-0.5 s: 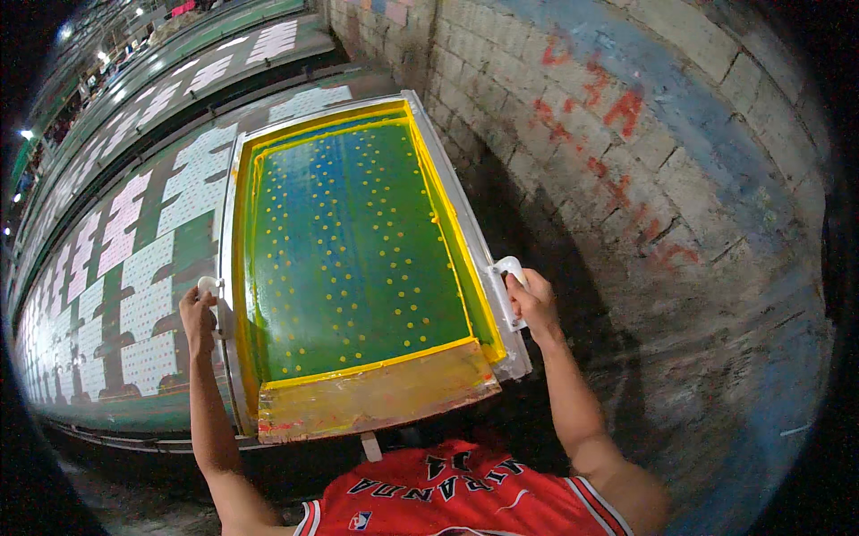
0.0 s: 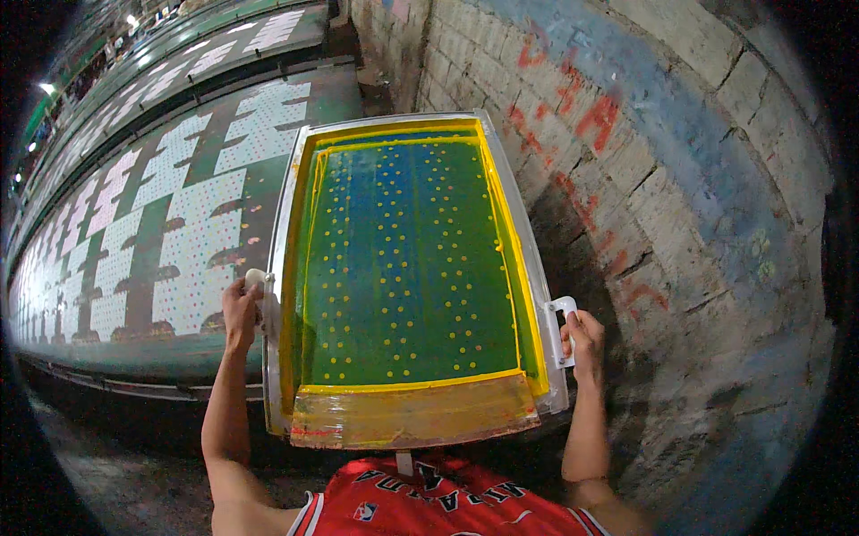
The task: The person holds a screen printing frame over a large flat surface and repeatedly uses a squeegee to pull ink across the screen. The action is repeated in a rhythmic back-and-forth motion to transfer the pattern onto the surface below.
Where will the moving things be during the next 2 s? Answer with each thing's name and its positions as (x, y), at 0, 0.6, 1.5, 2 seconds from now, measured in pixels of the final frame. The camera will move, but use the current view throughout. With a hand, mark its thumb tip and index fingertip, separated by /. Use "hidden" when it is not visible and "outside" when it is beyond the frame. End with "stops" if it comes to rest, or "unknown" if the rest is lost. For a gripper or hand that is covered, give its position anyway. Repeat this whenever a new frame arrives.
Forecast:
screen printing frame with green mesh and squeegee: (407, 268) (409, 274) (424, 273) (433, 256)
left hand: (258, 285)/(258, 280) (260, 310)/(262, 305) (298, 339)/(294, 331) (330, 328)/(320, 320)
right hand: (570, 312)/(563, 325) (575, 302)/(574, 318) (555, 266)/(552, 272) (544, 238)/(539, 241)

